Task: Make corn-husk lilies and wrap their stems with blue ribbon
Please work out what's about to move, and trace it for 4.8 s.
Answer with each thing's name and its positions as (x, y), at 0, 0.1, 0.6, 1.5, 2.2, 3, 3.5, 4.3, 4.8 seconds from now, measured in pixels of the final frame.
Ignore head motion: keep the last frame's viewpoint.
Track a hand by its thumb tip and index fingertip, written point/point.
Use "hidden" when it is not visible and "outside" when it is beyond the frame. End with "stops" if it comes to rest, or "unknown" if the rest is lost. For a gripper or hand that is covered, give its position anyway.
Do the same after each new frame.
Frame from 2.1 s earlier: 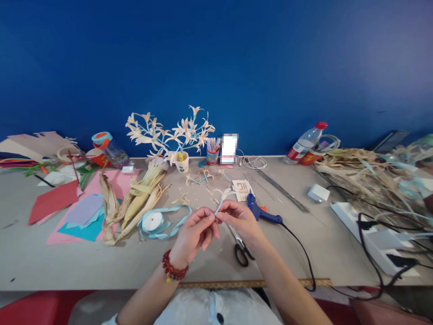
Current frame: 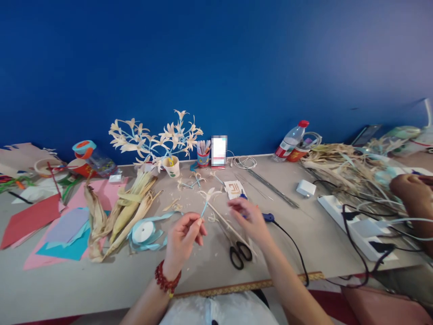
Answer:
corn-husk lily with blue stem: (205, 206) (202, 203) (203, 204) (205, 203) (228, 204) (196, 185) (203, 177) (211, 194) (212, 196)
blue hot glue gun: (260, 215) (246, 208) (248, 207) (273, 191) (256, 211) (280, 202) (280, 210) (244, 232) (243, 235)
left hand: (201, 218)/(203, 222) (197, 217)/(200, 220) (198, 218)/(200, 222) (201, 215)/(204, 220) (227, 212)/(230, 214) (189, 194)/(191, 197) (197, 184)/(198, 187) (205, 206)/(208, 209) (206, 208)/(208, 212)
right hand: (232, 210)/(229, 205) (250, 210)/(245, 201) (259, 213)/(249, 204) (269, 196)/(262, 198) (250, 214)/(243, 215) (270, 205)/(265, 207) (268, 214)/(260, 216) (239, 240)/(235, 232) (239, 241)/(237, 233)

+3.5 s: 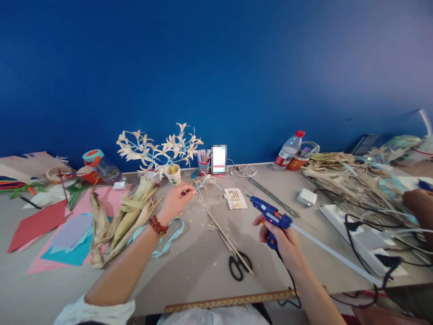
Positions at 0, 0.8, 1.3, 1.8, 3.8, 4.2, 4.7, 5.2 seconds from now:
corn-husk lily with blue stem: (202, 184) (209, 201) (209, 203) (209, 203) (210, 203) (198, 203) (207, 203) (220, 214)
blue hot glue gun: (272, 217) (242, 238) (241, 241) (243, 240) hidden (251, 220) (247, 216) (261, 225)
left hand: (196, 192)/(198, 195) (203, 212)/(206, 215) (203, 215)/(206, 219) (203, 215)/(205, 221) (203, 216)/(205, 223) (193, 216)/(195, 220) (201, 218)/(203, 222) (214, 226)/(214, 230)
right hand: (265, 221)/(257, 224) (236, 247)/(232, 240) (236, 249)/(234, 241) (238, 246)/(237, 241) unknown

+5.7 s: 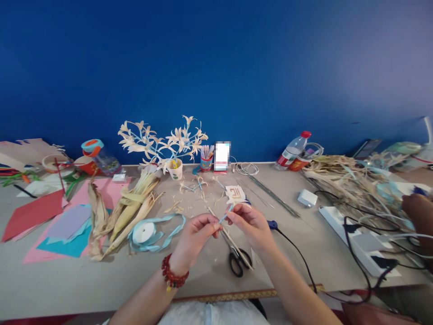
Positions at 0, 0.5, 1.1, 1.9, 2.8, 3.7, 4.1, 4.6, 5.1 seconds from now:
corn-husk lily with blue stem: (227, 212) (227, 212) (225, 212) (224, 213) (224, 214) (219, 212) stops
left hand: (219, 224)/(219, 228) (220, 223)/(220, 228) (218, 223)/(218, 227) (217, 224)/(217, 228) (218, 223)/(217, 228) (212, 223)/(213, 228) stops
right hand: (228, 213)/(231, 216) (229, 214)/(233, 218) (227, 213)/(231, 216) (226, 213)/(230, 216) (226, 213)/(231, 217) (221, 212)/(224, 217) (217, 213)/(219, 216) stops

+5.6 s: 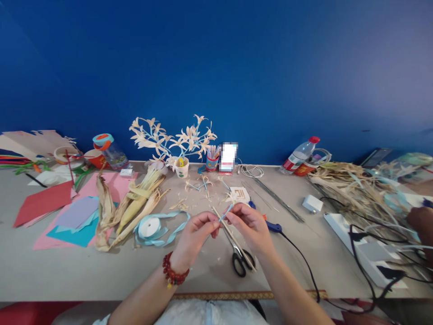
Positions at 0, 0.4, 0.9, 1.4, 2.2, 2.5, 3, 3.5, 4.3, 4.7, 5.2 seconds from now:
corn-husk lily with blue stem: (227, 210) (224, 211) (186, 195) (135, 201) (157, 198) (204, 204) (219, 208) (224, 212) (225, 209) stops
light blue ribbon: (168, 232) (168, 232) (168, 232) (161, 233) (173, 212) (202, 222) (214, 215) (211, 211) (222, 231) (224, 224) (225, 222)
left hand: (219, 221)/(219, 227) (216, 221)/(216, 226) (179, 210)/(180, 210) (131, 218)/(130, 215) (151, 215)/(153, 215) (196, 219)/(197, 225) (211, 221)/(212, 226) (215, 225)/(217, 230) (216, 221)/(219, 225) stops
right hand: (228, 213)/(229, 219) (225, 213)/(226, 219) (213, 219)/(210, 216) (168, 239)/(167, 235) (188, 218)/(185, 202) (210, 224)/(208, 214) (222, 228)/(217, 228) (222, 230)/(219, 229) (226, 226)/(228, 226) (226, 221)/(229, 223) (225, 219)/(228, 222)

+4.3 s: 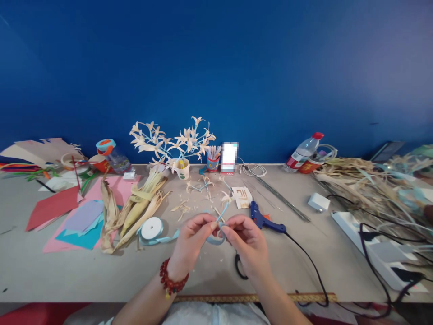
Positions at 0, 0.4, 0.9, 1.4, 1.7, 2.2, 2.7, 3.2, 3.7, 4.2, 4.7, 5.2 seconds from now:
corn-husk lily with blue stem: (224, 210) (225, 210) (226, 210) (226, 212) (227, 212) (228, 215) stops
light blue ribbon: (216, 233) (218, 226) (219, 224) (219, 223) (220, 223) (220, 223) (220, 223) (209, 215) (208, 218) (208, 218) (209, 215) (210, 214)
left hand: (215, 222)/(218, 226) (216, 223)/(219, 229) (216, 224)/(219, 229) (217, 224)/(220, 231) (216, 225)/(219, 233) (216, 227)/(221, 235) (216, 227)/(220, 235) (220, 229)/(222, 236) (221, 231)/(222, 237) (218, 231)/(221, 237) (218, 230)/(221, 233) (217, 227)/(220, 232)
right hand: (225, 227)/(227, 228) (225, 222)/(227, 225) (223, 221)/(227, 224) (225, 220)/(230, 220) (228, 221)/(234, 223) (226, 221)/(233, 222) (225, 224)/(231, 216) (225, 228)/(225, 217) (228, 231)/(227, 226) stops

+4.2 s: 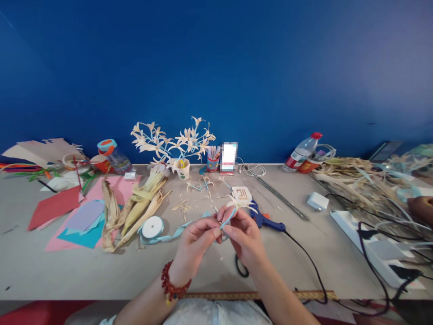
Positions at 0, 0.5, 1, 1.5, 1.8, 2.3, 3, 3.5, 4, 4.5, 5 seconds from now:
corn-husk lily with blue stem: (231, 215) (231, 214) (230, 214) (229, 214) (229, 215) (230, 214) (226, 214) (226, 211) stops
light blue ribbon: (208, 215) (210, 212) (211, 211) (221, 230) (222, 233) (224, 236) (222, 241) (221, 232) (220, 231) (219, 232) (217, 234)
left hand: (218, 228)/(221, 234) (218, 228)/(221, 230) (217, 225)/(220, 229) (219, 227)/(219, 229) (220, 229)/(219, 232) (220, 227)/(219, 231) (220, 226)/(219, 233) (218, 222)/(219, 226) (217, 222)/(219, 219) (215, 217)/(217, 220) (214, 218)/(215, 221)
right hand: (226, 227)/(227, 224) (224, 223)/(227, 223) (224, 222)/(228, 221) (224, 226)/(226, 224) (223, 227)/(225, 225) (223, 226)/(225, 228) (223, 225)/(227, 225) (220, 221)/(225, 222) stops

